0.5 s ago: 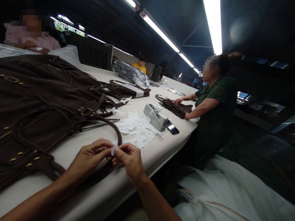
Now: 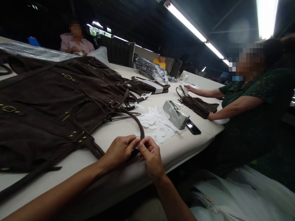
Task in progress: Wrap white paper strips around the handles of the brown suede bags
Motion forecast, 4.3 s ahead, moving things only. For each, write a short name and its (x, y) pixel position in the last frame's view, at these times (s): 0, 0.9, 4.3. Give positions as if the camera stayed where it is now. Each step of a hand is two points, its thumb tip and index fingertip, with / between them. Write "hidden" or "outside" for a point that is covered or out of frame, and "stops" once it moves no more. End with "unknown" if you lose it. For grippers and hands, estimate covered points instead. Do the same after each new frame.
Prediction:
brown suede bag: (48, 117) (52, 116) (67, 61)
white paper strip: (138, 145) (141, 148) (109, 92)
left hand: (141, 141)/(134, 151) (141, 144)/(137, 150) (85, 96)/(91, 89)
right hand: (140, 142)/(142, 147) (143, 143)/(145, 153) unknown

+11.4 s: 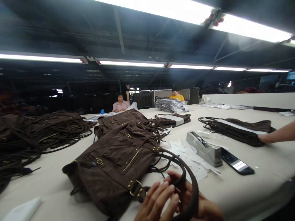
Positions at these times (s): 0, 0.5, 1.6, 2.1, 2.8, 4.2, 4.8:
brown suede bag: (115, 163) (117, 148) (121, 150) (106, 152) (106, 154) (112, 152) (111, 150)
white paper strip: hidden hidden hidden (187, 175) (176, 214) (171, 161) (169, 159)
left hand: (162, 213)/(169, 194) (109, 173)/(115, 162) (161, 208)/(169, 193) (166, 183)/(177, 193) (162, 185)/(164, 202) (164, 168)/(170, 170) (160, 170)/(164, 172)
right hand: (190, 210)/(173, 179) (160, 182)/(157, 177) (193, 177)/(193, 177) (182, 161)/(184, 164) (157, 196)/(163, 210) (172, 175)/(171, 167) (171, 163)/(172, 167)

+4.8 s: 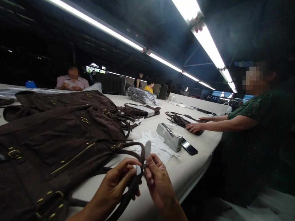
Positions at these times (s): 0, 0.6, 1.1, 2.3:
brown suede bag: (51, 150) (51, 154) (60, 157) (52, 153)
white paper strip: (147, 153) (154, 165) (152, 180) (148, 189)
left hand: (138, 168)/(141, 168) (144, 181)/(142, 186) (151, 184)/(145, 195) (149, 184)/(144, 196)
right hand: (149, 157)/(148, 161) (151, 165)/(147, 156) (152, 183)/(146, 177) (155, 194)/(145, 180)

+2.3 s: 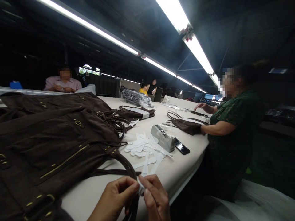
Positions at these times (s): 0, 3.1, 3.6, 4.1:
brown suede bag: (46, 153) hidden hidden (90, 151)
white paper strip: (141, 186) hidden hidden (149, 219)

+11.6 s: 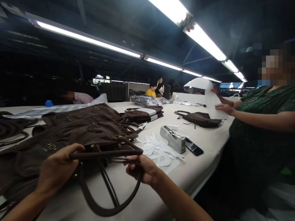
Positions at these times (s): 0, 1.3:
brown suede bag: (58, 146) (79, 159)
left hand: (80, 163)/(88, 157) (139, 167)/(139, 167)
right hand: (127, 159)/(127, 157) (156, 148)/(153, 146)

